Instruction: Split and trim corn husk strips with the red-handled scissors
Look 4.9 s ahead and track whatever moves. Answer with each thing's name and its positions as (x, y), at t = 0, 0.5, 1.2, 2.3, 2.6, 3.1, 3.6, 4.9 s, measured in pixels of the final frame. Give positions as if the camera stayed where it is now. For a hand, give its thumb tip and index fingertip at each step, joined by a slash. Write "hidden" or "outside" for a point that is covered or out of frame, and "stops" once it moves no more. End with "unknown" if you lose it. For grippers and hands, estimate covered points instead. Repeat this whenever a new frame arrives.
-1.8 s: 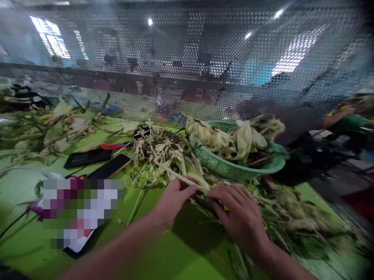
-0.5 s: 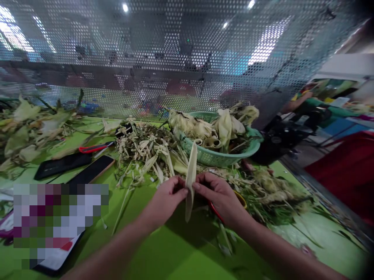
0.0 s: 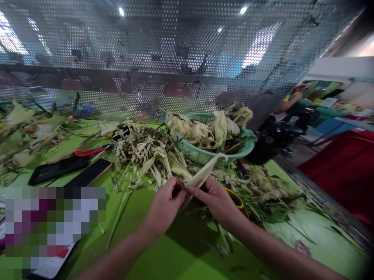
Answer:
pale corn husk strips: (200, 178) (177, 166) (161, 163) (203, 186) (186, 169) (185, 168) (187, 168) (189, 168)
left hand: (187, 189)/(184, 193) (177, 176)/(176, 184) (168, 174)/(168, 174) (205, 215)/(200, 203) (191, 189)/(187, 182) (195, 194)/(186, 178) (183, 183)/(184, 181) (184, 185)/(187, 181)
right hand: (188, 186)/(186, 187) (191, 165)/(187, 162) (186, 177)/(187, 174) (192, 173)/(186, 171) (186, 187)/(189, 186) (188, 185)/(189, 188) (188, 183)/(189, 185) (188, 186)/(188, 185)

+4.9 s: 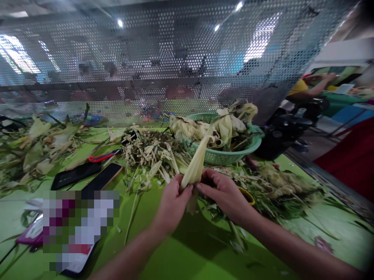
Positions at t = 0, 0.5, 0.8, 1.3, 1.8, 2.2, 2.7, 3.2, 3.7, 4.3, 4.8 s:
pale corn husk strips: (196, 167) (193, 169) (186, 164) (163, 164) (170, 160) (191, 168) (193, 163) (199, 166) (201, 165) (201, 164) (197, 164)
left hand: (193, 184)/(195, 180) (193, 184)/(195, 176) (189, 180)/(190, 173) (170, 169)/(168, 171) (177, 171)/(178, 174) (193, 183)/(192, 177) (192, 191)/(191, 181) (194, 181)/(189, 185) (191, 179)/(196, 183) (193, 188)/(192, 186) (192, 183)/(190, 185)
right hand: (197, 184)/(196, 184) (196, 186)/(196, 186) (190, 191)/(193, 193) unknown

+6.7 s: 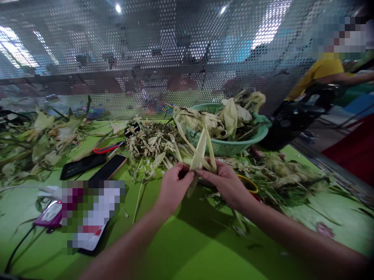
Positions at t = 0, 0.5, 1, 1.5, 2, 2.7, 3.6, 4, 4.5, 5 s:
pale corn husk strips: (200, 156) (228, 150) (258, 133) (190, 154) (212, 168) (181, 161) (157, 155) (156, 154) stops
left hand: (194, 172)/(195, 173) (178, 163)/(176, 169) (183, 161)/(184, 167) (194, 175)/(195, 160) (169, 153)/(168, 147) (195, 168)/(201, 176) (166, 150)/(168, 154) stops
right hand: (198, 172)/(198, 168) (246, 158)/(241, 154) unknown

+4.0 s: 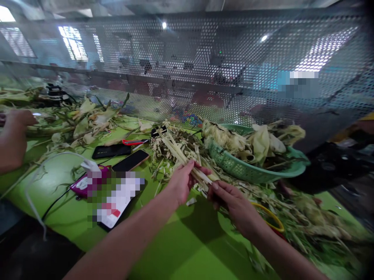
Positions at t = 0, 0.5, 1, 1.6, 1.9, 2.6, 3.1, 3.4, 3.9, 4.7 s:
pale corn husk strips: (184, 159) (183, 158) (184, 158) (198, 163) (203, 163) (195, 160) (195, 160) (200, 161) (201, 162) (204, 164)
left hand: (195, 160)/(197, 165) (194, 160)/(196, 164) (195, 160)/(199, 164) (212, 171)/(215, 175) (216, 181)/(218, 166) (210, 173)/(207, 172) (211, 175)/(208, 174) (217, 181)/(215, 174) (211, 182)/(216, 174) (215, 179)/(213, 174)
right hand: (209, 184)/(208, 197) (216, 184)/(208, 181) (218, 183)/(212, 180) (210, 190)/(207, 191) (216, 190)/(216, 196) (212, 189)/(212, 198) (214, 187)/(211, 187) (215, 186)/(214, 194) (215, 183)/(217, 192) (211, 187)/(212, 194)

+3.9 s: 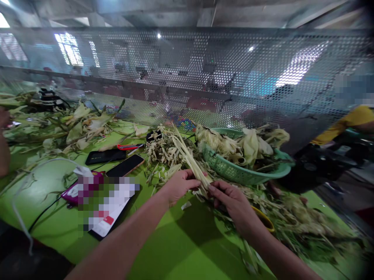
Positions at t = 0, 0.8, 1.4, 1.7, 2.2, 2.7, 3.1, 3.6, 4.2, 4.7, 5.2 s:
pale corn husk strips: (194, 165) (197, 166) (194, 164) (194, 163) (193, 159) (210, 172) (225, 185) (224, 179) (187, 168) (195, 173) (187, 168)
left hand: (204, 184)/(209, 176) (207, 181)/(206, 176) (209, 182)/(207, 179) (210, 182)/(209, 177) (200, 168)/(205, 177) (210, 182)/(211, 189) (219, 195)/(221, 195) (213, 184)/(214, 191) (188, 159)/(189, 163) (197, 168)/(199, 172) (188, 160)/(189, 167)
right hand: (208, 185)/(210, 194) (204, 189)/(206, 196) (206, 190)/(209, 200) (205, 190)/(205, 198) (199, 198)/(198, 204) (215, 189)/(210, 179) (223, 187)/(220, 187) (232, 188)/(227, 178) (247, 211)/(237, 202) (193, 213)/(193, 206) outside

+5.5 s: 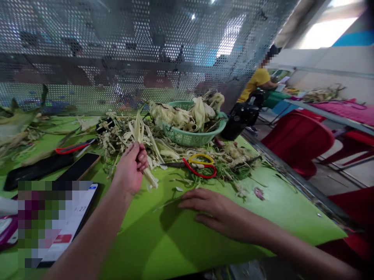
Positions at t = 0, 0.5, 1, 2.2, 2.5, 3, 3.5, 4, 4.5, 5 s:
pale corn husk strips: (141, 149) (145, 151) (141, 149) (141, 149) (141, 149) (143, 150) (143, 149) (145, 149) (145, 149) (155, 156)
scissors with red and yellow handles: (196, 166) (194, 166) (202, 166) (186, 157) stops
bunch of thin green husk strands: (217, 176) (217, 176) (217, 176) (231, 168) (263, 156) (224, 169) (219, 176) stops
left hand: (142, 142)/(143, 148) (145, 143)/(146, 150) (142, 142)/(144, 149) (141, 143)/(144, 149) (143, 144)/(144, 149) (145, 145)/(146, 150) (145, 145)/(147, 150) (147, 145)/(149, 151) (147, 145)/(149, 152) (157, 152)/(161, 158)
right hand: (199, 214)/(182, 206) (216, 174)/(202, 164) (216, 163)/(209, 160) (259, 160)/(255, 160) (299, 146)/(299, 140) (223, 161)/(218, 160) (213, 168)/(211, 168) (204, 170)/(205, 168) (208, 169)/(210, 171) (202, 172)/(203, 167)

